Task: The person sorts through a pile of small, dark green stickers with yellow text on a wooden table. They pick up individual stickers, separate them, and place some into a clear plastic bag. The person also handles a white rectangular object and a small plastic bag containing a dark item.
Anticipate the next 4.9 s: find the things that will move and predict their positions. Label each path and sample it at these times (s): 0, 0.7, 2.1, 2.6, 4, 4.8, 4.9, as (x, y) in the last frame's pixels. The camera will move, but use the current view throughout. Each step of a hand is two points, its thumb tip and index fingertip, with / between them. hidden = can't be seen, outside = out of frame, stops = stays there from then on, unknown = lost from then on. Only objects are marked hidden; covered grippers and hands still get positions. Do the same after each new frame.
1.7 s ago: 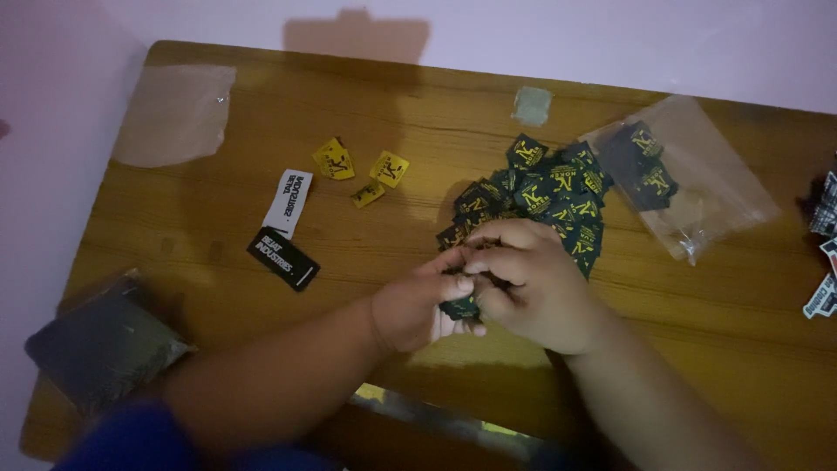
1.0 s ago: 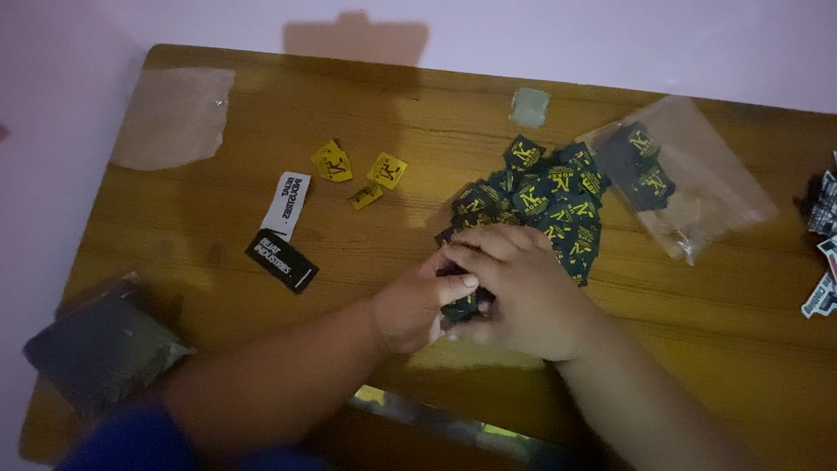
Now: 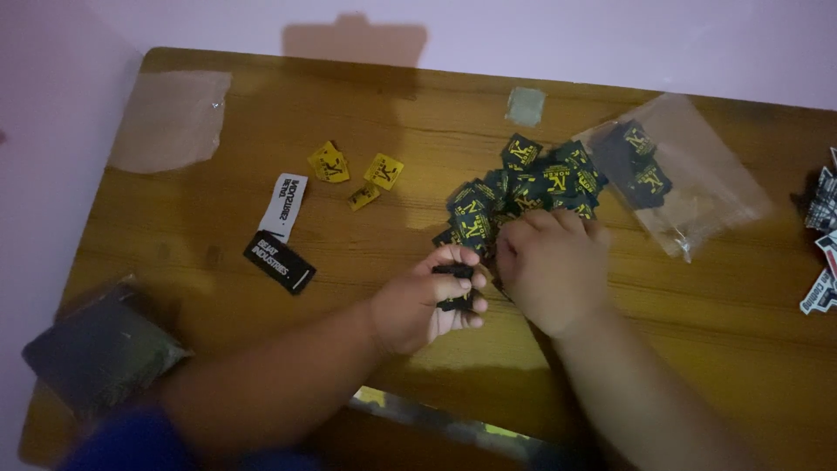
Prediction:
dark green sticker with yellow logo: hidden (478, 236) (461, 273) (461, 273) (458, 264) hidden hidden
left hand: (470, 287)/(475, 261) (470, 282)/(476, 264) (468, 276)/(476, 265) (467, 277)/(477, 266) (467, 277)/(473, 266) (451, 277)/(454, 262) (449, 275)/(453, 261)
right hand: (501, 238)/(513, 234) (495, 231)/(494, 229) (466, 271)/(448, 261) (465, 272)/(456, 263) (467, 268)/(461, 268) (472, 267)/(464, 253) (466, 273)/(461, 251)

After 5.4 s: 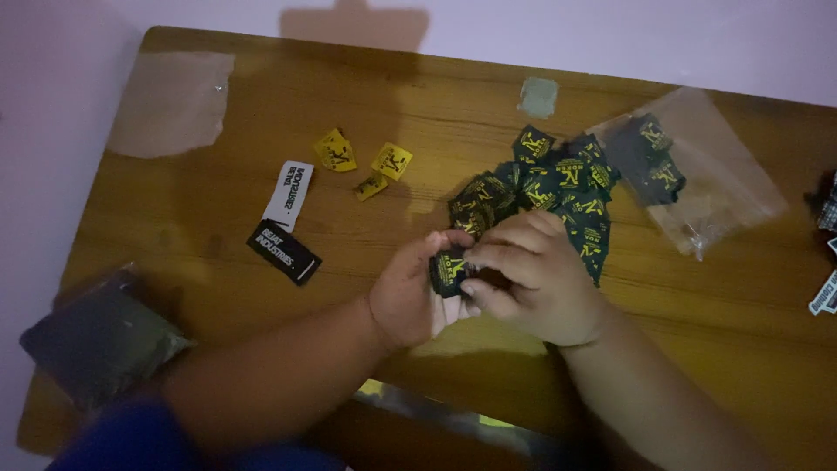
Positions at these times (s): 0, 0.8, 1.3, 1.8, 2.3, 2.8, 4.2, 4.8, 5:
stack of dark green and yellow stickers: (450, 272) (453, 277) (460, 281) (463, 292) (445, 269) (444, 266) (444, 260) (451, 268) (450, 271)
dark green sticker with yellow logo: hidden hidden hidden hidden hidden (523, 208) (483, 244) (485, 257) (481, 255)
dark green sticker with yellow logo: hidden hidden hidden hidden hidden hidden (519, 235) (512, 247) (532, 215)
left hand: (442, 240)/(466, 239) (442, 228)/(468, 243) (452, 227)/(489, 251) (491, 270)/(489, 251) (459, 237)/(455, 232) (454, 241)/(450, 231) (475, 259)/(464, 232) (479, 257)/(466, 248) (473, 256)/(459, 248)
right hand: (464, 282)/(469, 252) (476, 267)/(473, 260) (498, 288)/(507, 288) (444, 320)/(450, 239) (514, 229)/(529, 210) (539, 210)/(543, 190) (530, 228)/(538, 233) (503, 266)/(515, 255) (527, 227)/(542, 221)

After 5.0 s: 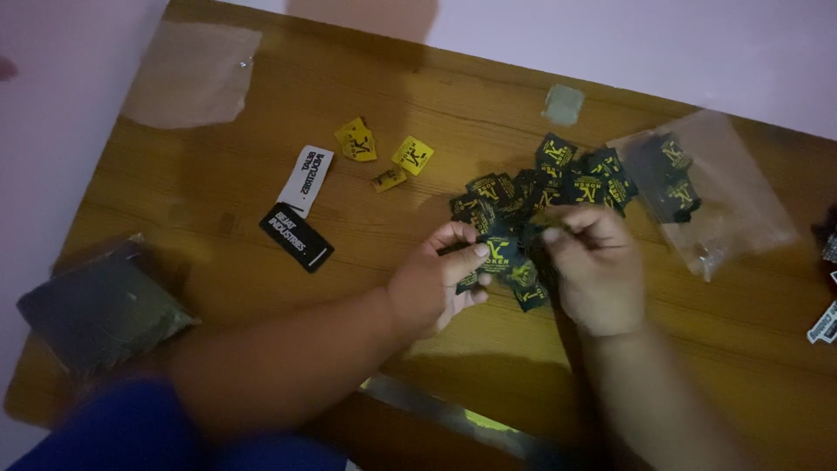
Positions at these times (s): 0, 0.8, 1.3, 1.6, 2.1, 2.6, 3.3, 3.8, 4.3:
stack of dark green and yellow stickers: (462, 267) (465, 273) (461, 268) (468, 273) (481, 282) (477, 278) (450, 252) (468, 268) (463, 268)
dark green sticker with yellow logo: (494, 254) (495, 262) (491, 273) (478, 297) hidden hidden hidden hidden hidden
dark green sticker with yellow logo: hidden hidden hidden hidden hidden hidden (517, 269) (513, 258) (500, 271)
left hand: (487, 254)/(473, 245) (487, 252)/(480, 244) (465, 233)/(479, 240) (464, 232)/(499, 248) (497, 255)/(504, 255) (500, 267)/(504, 247) (447, 212)/(466, 228) (498, 266)/(491, 253) (466, 224)/(489, 239)
right hand: (543, 230)/(559, 226) (510, 266)/(520, 216) (499, 272)/(504, 248) (479, 291)/(482, 275) (466, 310)/(485, 236) (467, 295)/(476, 248) (513, 285)/(521, 255) (512, 282)/(519, 237) (514, 276)/(511, 246)

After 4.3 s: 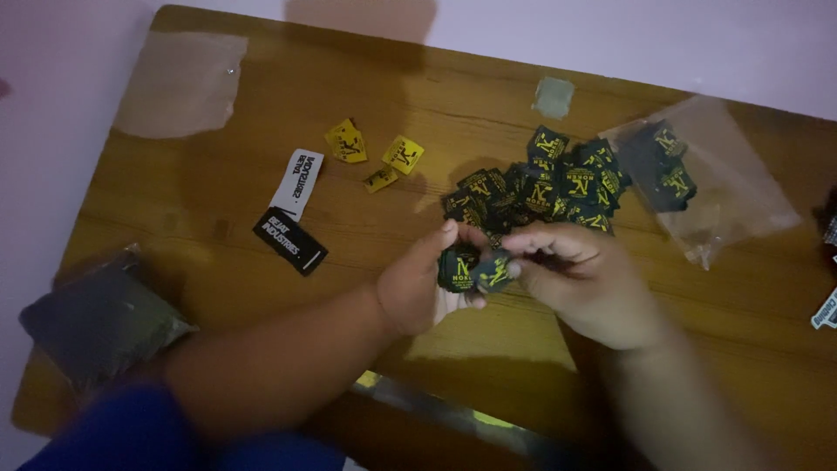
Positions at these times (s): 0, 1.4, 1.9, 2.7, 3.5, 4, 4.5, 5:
stack of dark green and yellow stickers: (458, 268) (457, 263) (470, 267) (447, 254) (467, 267) (455, 258) stops
left hand: (459, 225)/(483, 238) (472, 255)/(466, 237) (497, 284)/(497, 239) (456, 228)/(456, 226) (487, 268)/(484, 247) (464, 244)/(464, 227) (442, 246)/(467, 223) (449, 258)/(460, 229)
right hand: (508, 275)/(504, 245) (470, 277)/(477, 257) (466, 296)/(468, 242) (506, 272)/(504, 251) (483, 270)/(488, 253) (501, 281)/(510, 246) (501, 278)/(510, 241) (508, 270)/(516, 246)

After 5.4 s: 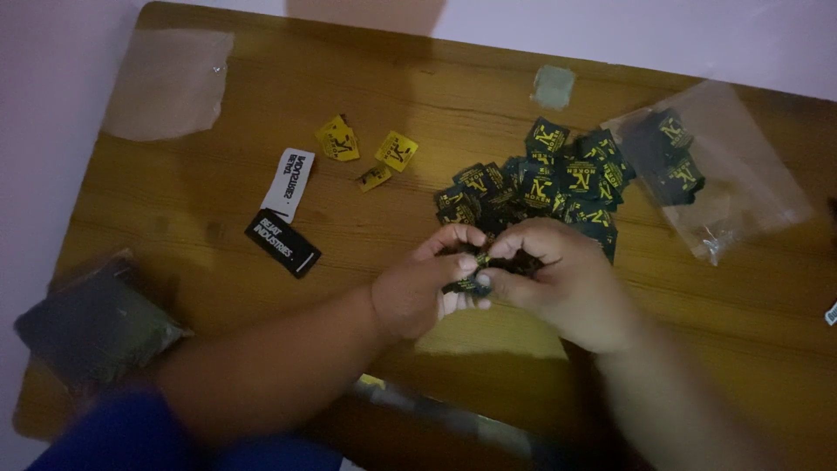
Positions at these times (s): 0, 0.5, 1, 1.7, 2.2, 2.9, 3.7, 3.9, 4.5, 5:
stack of dark green and yellow stickers: (462, 275) (457, 259) (461, 261) (468, 286) (474, 287) (627, 207) (832, 244) outside outside outside
clear plastic bag with dark stickers: (706, 167) (706, 167) (706, 167) (706, 167) (706, 167) (706, 167) (795, 254) (813, 417) outside outside
dark green sticker with yellow logo: (479, 263) (466, 250) hidden hidden hidden hidden hidden hidden hidden hidden
left hand: (470, 263)/(478, 242) (462, 251)/(465, 231) (474, 259)/(475, 227) (477, 294)/(497, 236) (473, 313)/(488, 240) (491, 314)/(521, 261) (478, 264)/(514, 265) (475, 242)/(496, 238) outside outside
right hand: (487, 277)/(496, 249) (488, 262)/(479, 247) (465, 306)/(473, 237) (454, 333)/(455, 257) (478, 312)/(456, 270) (598, 241)/(608, 213) (825, 248)/(830, 227) outside outside outside

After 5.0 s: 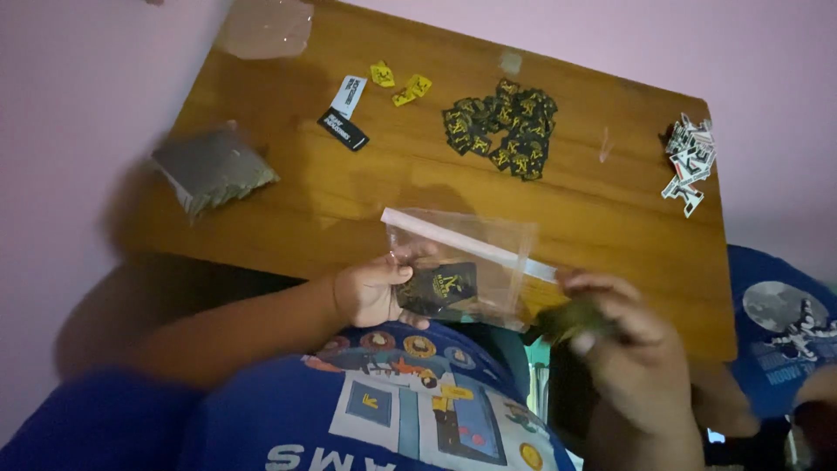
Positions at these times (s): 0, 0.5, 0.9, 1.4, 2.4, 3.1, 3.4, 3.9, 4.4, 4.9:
stack of dark green and yellow stickers: (573, 322) (559, 298) (496, 304) (458, 292) (433, 274) (438, 270) (553, 215) (607, 200) (621, 200) (621, 200)
clear plastic bag with dark stickers: (458, 268) (458, 287) (456, 289) (454, 287) (442, 274) (446, 249) (577, 191) (633, 189) stops
left hand: (411, 275)/(432, 252) (411, 292)/(430, 268) (416, 298)/(432, 267) (421, 300)/(434, 261) (417, 281)/(421, 245) (415, 271)/(420, 241) (361, 250)/(360, 225) (321, 265)/(305, 203) (276, 289)/(266, 222) (247, 268)/(294, 239)
right hand: (572, 333)/(565, 309) (569, 304)/(555, 297) (482, 313)/(492, 295) (441, 295)/(446, 273) (430, 284)/(449, 266) (463, 244)/(464, 249) (590, 206)/(592, 212) (632, 194)/(660, 193) (570, 299)/(617, 254) (594, 304)/(574, 280)

